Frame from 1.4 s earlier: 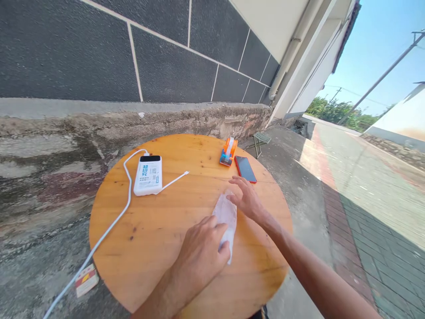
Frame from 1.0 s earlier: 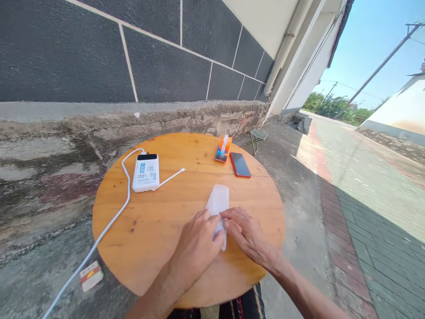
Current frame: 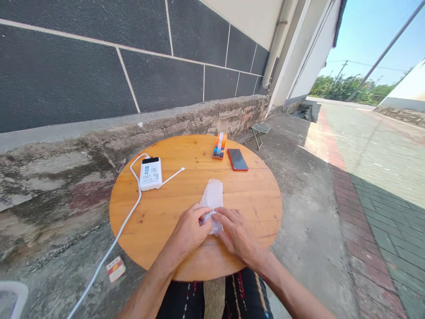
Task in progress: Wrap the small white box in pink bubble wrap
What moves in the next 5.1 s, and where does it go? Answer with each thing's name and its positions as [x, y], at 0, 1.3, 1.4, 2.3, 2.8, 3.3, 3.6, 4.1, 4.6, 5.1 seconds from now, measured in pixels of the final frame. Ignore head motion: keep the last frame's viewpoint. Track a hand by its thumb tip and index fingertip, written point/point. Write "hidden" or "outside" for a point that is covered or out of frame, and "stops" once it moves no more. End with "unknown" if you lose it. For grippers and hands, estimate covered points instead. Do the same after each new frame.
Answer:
pink bubble wrap sheet: [212, 203] [201, 211] [201, 210] [200, 208] [202, 211] [201, 213] [201, 216] [200, 213] [200, 208] [202, 212]
small white box with red logo: hidden [206, 228] [206, 226] [205, 220] [205, 223] [204, 225] [203, 227] [202, 216] [200, 207] [202, 212]
left hand: [208, 219]/[215, 212] [200, 242]/[206, 216] [200, 242]/[204, 213] [196, 221]/[198, 203] [187, 215]/[196, 197] [191, 211]/[203, 205] [198, 217]/[204, 223] [184, 218]/[201, 211] [194, 213]/[197, 196] [194, 210]/[201, 204]
right hand: [221, 231]/[210, 220] [214, 228]/[205, 221] [213, 224]/[204, 218] [208, 227]/[202, 216] [209, 231]/[203, 217] [208, 235]/[202, 219] [206, 237]/[201, 221] [204, 225]/[204, 216] [201, 212]/[201, 204] [202, 209]/[203, 208]

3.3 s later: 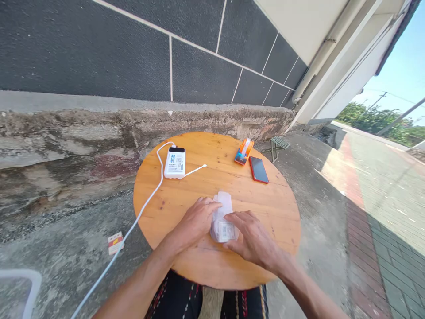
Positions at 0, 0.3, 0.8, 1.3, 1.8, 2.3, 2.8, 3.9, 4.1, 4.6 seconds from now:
pink bubble wrap sheet: [222, 217] [222, 220] [222, 217] [223, 211] [225, 217] [223, 228] [225, 233] [225, 233] [225, 231] [224, 228]
small white box with red logo: [224, 230] [224, 232] [224, 221] [223, 211] [225, 216] [222, 231] [224, 240] [224, 239] [224, 238] [223, 231]
left hand: [213, 212]/[225, 209] [220, 220]/[223, 228] [205, 217]/[222, 215] [218, 216]/[221, 198] [219, 212]/[225, 208] [219, 237]/[224, 223] [220, 245]/[228, 236] [220, 243]/[229, 234] [220, 241]/[227, 232] [221, 234]/[226, 223]
right hand: [227, 242]/[224, 224] [226, 244]/[222, 226] [226, 231]/[225, 221] [225, 216]/[223, 207] [226, 214]/[225, 212] [237, 216]/[229, 218] [228, 220]/[237, 234] [226, 218]/[232, 237] [230, 215]/[224, 225] [230, 244]/[228, 222]

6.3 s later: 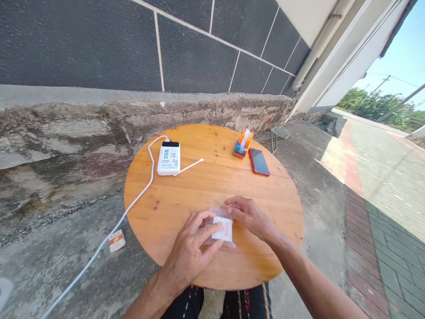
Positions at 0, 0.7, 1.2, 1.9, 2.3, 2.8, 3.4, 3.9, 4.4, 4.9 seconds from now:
pink bubble wrap sheet: [223, 227] [223, 227] [223, 228] [218, 232] [220, 231] [221, 232] [225, 220] [224, 219] [227, 219] [222, 219]
small white box with red logo: [223, 229] [223, 229] [222, 229] [218, 232] [219, 231] [221, 232] [225, 221] [225, 219] [227, 219] [223, 219]
left hand: [215, 236]/[223, 229] [215, 237]/[222, 229] [215, 237]/[223, 228] [215, 237]/[221, 227] [216, 238]/[221, 226] [215, 243]/[218, 210] [217, 230]/[222, 201] [214, 229]/[220, 202] [216, 226]/[221, 202] [204, 224]/[209, 197]
right hand: [226, 209]/[224, 207] [221, 201]/[223, 207] [227, 210]/[227, 216] [228, 225]/[220, 229] [237, 272]/[219, 255] outside outside [236, 248]/[249, 207] [225, 230]/[235, 201] [240, 236]/[252, 211]

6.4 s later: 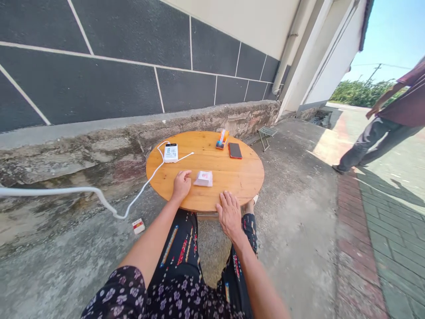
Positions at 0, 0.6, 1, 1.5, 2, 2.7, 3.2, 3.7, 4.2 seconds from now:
left hand: [187, 178]/[192, 172] [188, 179]/[194, 174] [191, 178]/[196, 175] [197, 177]/[200, 172] [197, 176]/[200, 171] [197, 176]/[200, 169] [197, 176]/[199, 170] [195, 180]/[197, 167] [193, 182]/[200, 173]
right hand: [219, 204]/[220, 194] [220, 205]/[220, 196] [223, 192]/[218, 188] [206, 180]/[202, 175] [206, 174]/[204, 171] [207, 168]/[205, 172] [205, 170]/[203, 173] [204, 164]/[203, 167] [207, 152]/[209, 155]

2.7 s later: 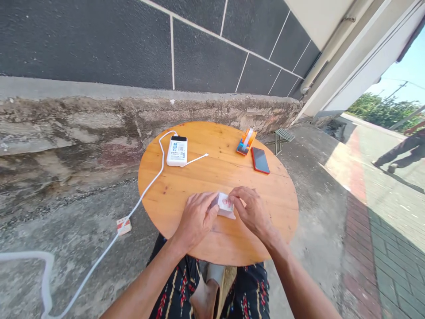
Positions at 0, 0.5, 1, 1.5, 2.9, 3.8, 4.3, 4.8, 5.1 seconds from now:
pink bubble wrap sheet: [225, 206] [225, 206] [221, 203] [228, 198] [230, 205] [225, 201] [228, 193] [228, 194] [229, 191]
left hand: [217, 206]/[221, 194] [216, 206]/[220, 195] [213, 212]/[218, 192] [209, 215]/[223, 204] [209, 207]/[214, 210] [223, 178]/[223, 180] [215, 172]/[214, 174] [218, 168]/[215, 174] [211, 167]/[211, 172]
right hand: [234, 197]/[230, 201] [230, 200]/[226, 201] [232, 192]/[230, 196] [241, 173]/[241, 178] [248, 194]/[239, 184] [259, 200]/[255, 188] [262, 197]/[257, 190] [245, 176]/[247, 177] [256, 178]/[255, 186]

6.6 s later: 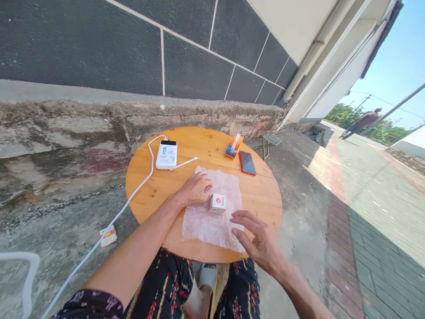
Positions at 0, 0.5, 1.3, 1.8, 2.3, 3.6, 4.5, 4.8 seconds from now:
pink bubble wrap sheet: [213, 209] [214, 209] [215, 200] [215, 200] [215, 196] [213, 199] [221, 200] [221, 200]
small white box with red logo: [218, 203] [249, 195] [257, 201] stops
left hand: [205, 191]/[211, 192] [206, 191]/[209, 194] [209, 188]/[216, 187] [207, 196]/[216, 180] [206, 195]/[215, 183] [199, 201]/[213, 185] [214, 203]/[221, 192] [209, 206]/[214, 187]
right hand: [235, 231]/[228, 223] [248, 201]/[248, 187] [219, 221]/[216, 208] [222, 206]/[219, 195] [212, 222]/[210, 213] [218, 211]/[223, 194] [219, 211]/[227, 195] [226, 206]/[230, 194]

